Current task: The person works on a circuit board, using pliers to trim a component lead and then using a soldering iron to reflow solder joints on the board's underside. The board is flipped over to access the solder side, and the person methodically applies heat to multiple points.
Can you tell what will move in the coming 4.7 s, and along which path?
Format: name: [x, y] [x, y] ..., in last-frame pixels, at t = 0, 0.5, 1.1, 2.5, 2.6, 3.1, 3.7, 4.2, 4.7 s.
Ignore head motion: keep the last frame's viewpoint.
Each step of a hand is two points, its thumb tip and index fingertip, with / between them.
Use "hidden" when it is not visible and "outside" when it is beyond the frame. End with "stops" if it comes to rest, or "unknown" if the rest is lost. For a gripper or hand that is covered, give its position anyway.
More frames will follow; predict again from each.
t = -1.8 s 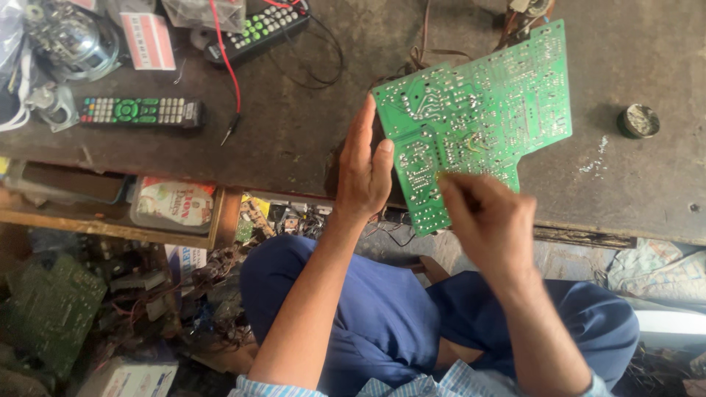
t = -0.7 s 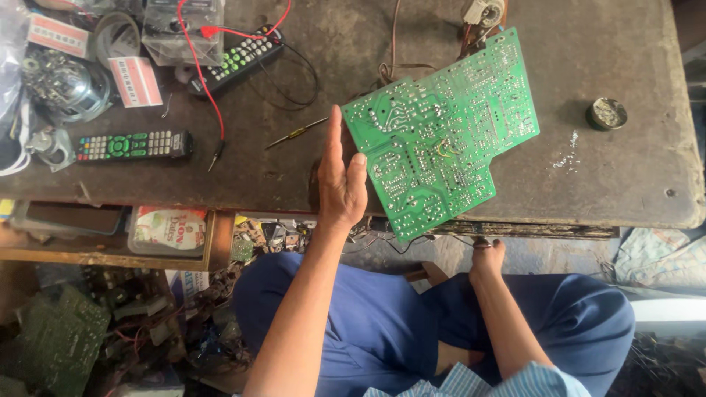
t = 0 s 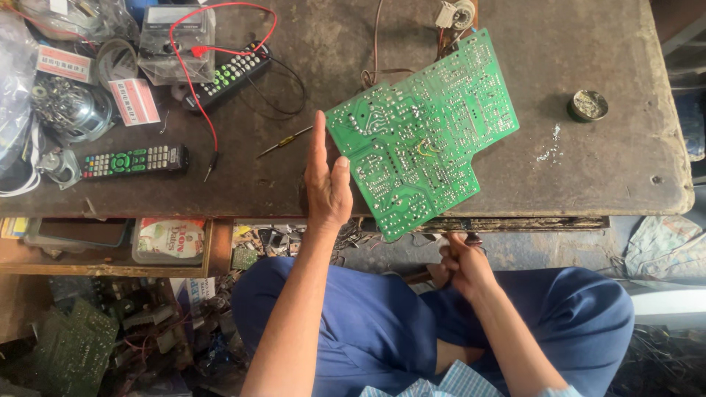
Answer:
yellow soldering iron: hidden [669, 238] outside [671, 163] [671, 164] [670, 166] [664, 172] [677, 177] [674, 181]
right hand: [450, 227]/[439, 227] [653, 289]/[689, 257] outside [689, 153]/[685, 159] [688, 155]/[683, 160] [688, 162]/[679, 166] [681, 170]/[682, 169] [702, 171]/[697, 174] [697, 175]/[692, 180]

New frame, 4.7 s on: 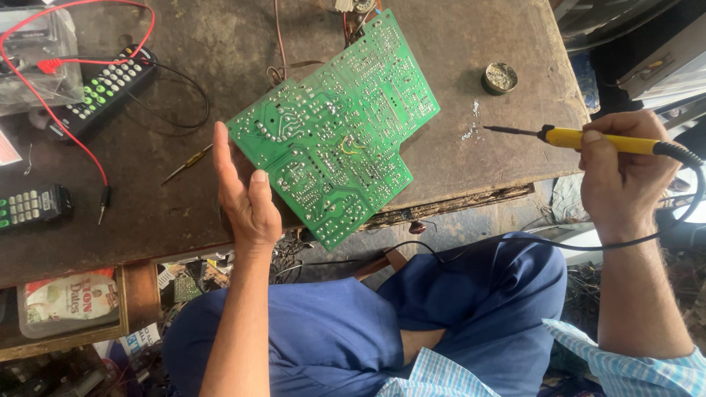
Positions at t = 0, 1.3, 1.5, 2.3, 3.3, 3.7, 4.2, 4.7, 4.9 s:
yellow soldering iron: [581, 139] [533, 146] [465, 201] [404, 186] [407, 182] [403, 184] [391, 214] [353, 242] [355, 244]
right hand: [599, 131]/[595, 136] [540, 174]/[538, 171] [490, 214]/[488, 207] [427, 192]/[421, 182] [433, 187]/[422, 178] [427, 188]/[415, 175] [403, 220]/[401, 208] [362, 257]/[358, 244] [363, 260]/[360, 246]

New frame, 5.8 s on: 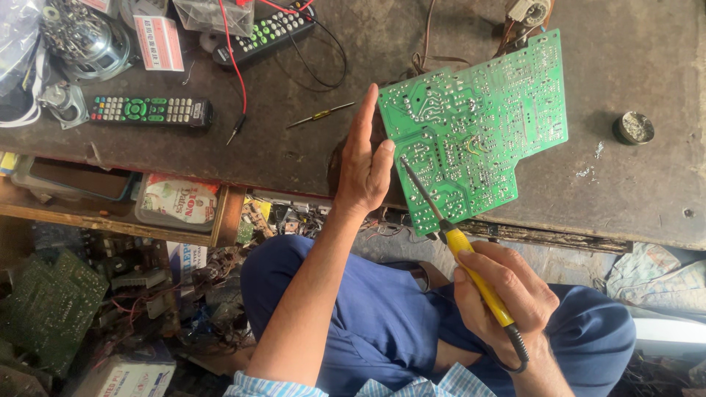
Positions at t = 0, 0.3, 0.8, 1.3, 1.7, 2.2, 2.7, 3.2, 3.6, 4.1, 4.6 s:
yellow soldering iron: [460, 246] [463, 247] [460, 245] [463, 243] [490, 236] [503, 199] [539, 187] outside [693, 235] stops
right hand: [462, 263]/[469, 250] [462, 263]/[470, 251] [458, 265]/[464, 250] [464, 264]/[471, 252] [504, 251]/[505, 237] [531, 203]/[523, 199] [571, 201]/[564, 191] outside outside [701, 244]/[700, 225] [704, 246]/[700, 232]

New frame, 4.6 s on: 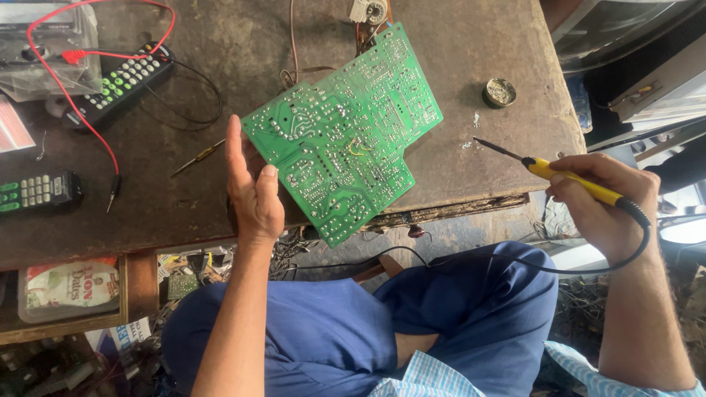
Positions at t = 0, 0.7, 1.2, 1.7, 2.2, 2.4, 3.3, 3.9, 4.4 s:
yellow soldering iron: [548, 171] [553, 173] [552, 177] [557, 186] [560, 190] [526, 199] [408, 197] [411, 194] [405, 198]
left hand: [268, 171]/[233, 117] [269, 172]/[234, 119] [269, 171]/[234, 118] [270, 173]/[233, 119] [272, 170]/[239, 119] [272, 166]/[238, 116] [270, 155]/[236, 109] stops
right hand: [561, 178]/[557, 166] [563, 181]/[560, 170] [566, 186]/[562, 177] [569, 195]/[565, 184] [572, 204]/[570, 195] [545, 213]/[541, 202] [431, 204]/[421, 195] [434, 201]/[424, 193] [428, 203]/[420, 195]

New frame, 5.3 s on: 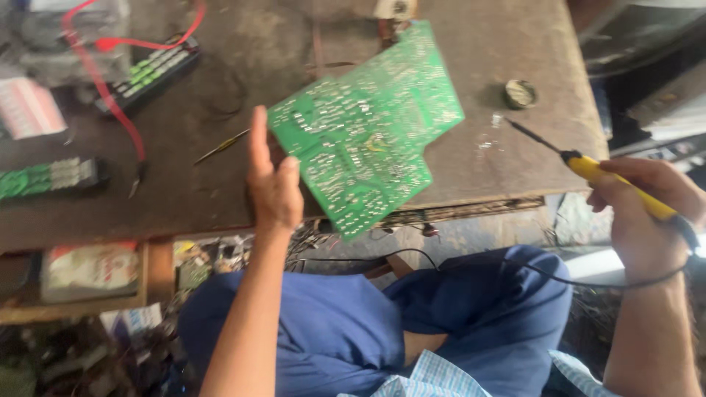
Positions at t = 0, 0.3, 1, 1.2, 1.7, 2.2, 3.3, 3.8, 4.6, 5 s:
yellow soldering iron: [590, 170] [574, 181] [557, 187] [558, 188] [561, 190] [562, 190] [551, 194] [555, 191] [424, 206] [424, 203]
right hand: [611, 184]/[609, 177] [586, 190]/[584, 178] [568, 195]/[566, 180] [570, 196]/[568, 182] [572, 198]/[570, 183] [575, 198]/[573, 183] [567, 205]/[564, 189] [571, 204]/[570, 198] [447, 215]/[440, 203] [449, 209]/[440, 199]

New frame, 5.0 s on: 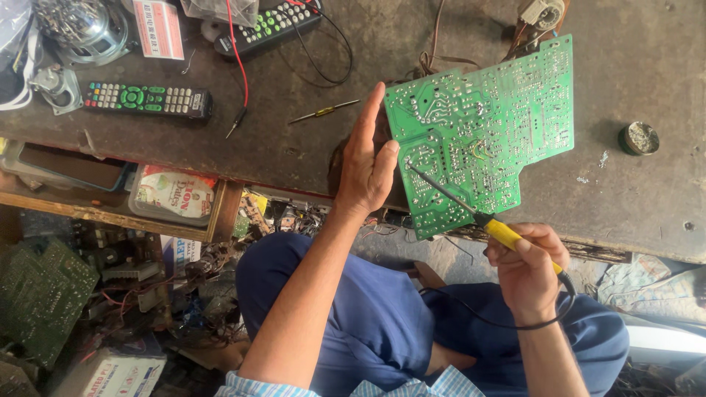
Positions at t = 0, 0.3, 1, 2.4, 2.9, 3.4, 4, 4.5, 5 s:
yellow soldering iron: [499, 230] [493, 227] [502, 233] [548, 241] [507, 241] [505, 239] [494, 244] [507, 249] [496, 249]
right hand: [525, 245]/[517, 232] [520, 236]/[511, 229] [526, 247]/[521, 235] [569, 263]/[565, 256] [528, 257]/[528, 244] [527, 255]/[520, 244] [511, 259]/[509, 243] [523, 267]/[524, 251] [513, 265]/[513, 249]

